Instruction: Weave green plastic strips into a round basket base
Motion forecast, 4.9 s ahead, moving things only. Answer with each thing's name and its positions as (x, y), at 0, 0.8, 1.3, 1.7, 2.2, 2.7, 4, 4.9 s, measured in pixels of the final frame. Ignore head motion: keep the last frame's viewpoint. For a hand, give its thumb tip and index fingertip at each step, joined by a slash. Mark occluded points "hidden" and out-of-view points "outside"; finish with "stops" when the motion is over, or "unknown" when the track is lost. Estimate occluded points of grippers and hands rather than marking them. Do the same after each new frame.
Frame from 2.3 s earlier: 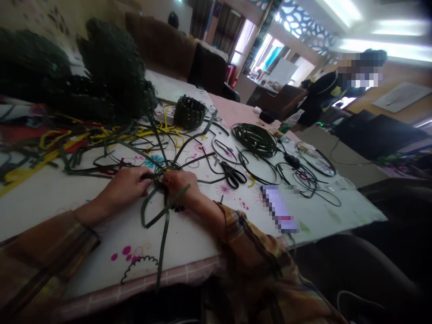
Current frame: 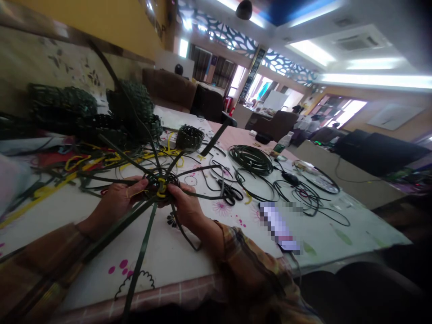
round woven basket base with green spokes: (159, 188) (159, 191) (157, 194) (156, 195) (163, 189) (161, 188) (143, 160) (170, 161)
right hand: (166, 183)/(163, 191) (174, 178)/(171, 195) (171, 182)/(176, 199) (171, 182)/(173, 197) (174, 176)/(174, 188) (168, 178)/(165, 198) (156, 174)/(164, 167) (171, 179)/(168, 173)

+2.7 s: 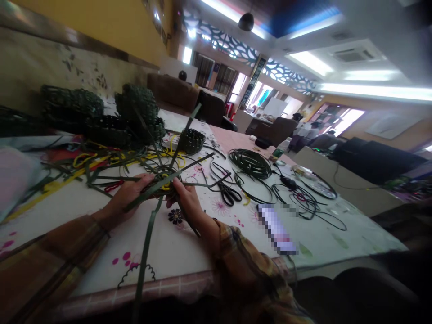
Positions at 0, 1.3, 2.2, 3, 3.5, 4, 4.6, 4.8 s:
round woven basket base with green spokes: (164, 184) (149, 158) (173, 160) (171, 207) stops
right hand: (171, 175)/(168, 195) (160, 170)/(168, 165) (174, 177)/(172, 170) (178, 214)/(172, 202) (175, 212)/(171, 203) (173, 215)/(172, 199) (175, 216)/(171, 202) (175, 216)/(170, 204)

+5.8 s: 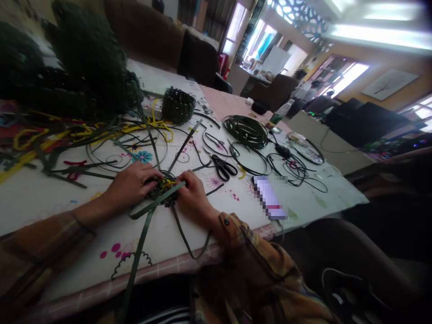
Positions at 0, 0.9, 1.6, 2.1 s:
left hand: (157, 181)/(161, 181) (163, 186)/(156, 187) stops
right hand: (178, 184)/(180, 186) (166, 183)/(161, 181) (175, 189)/(176, 193) (171, 186)/(174, 188)

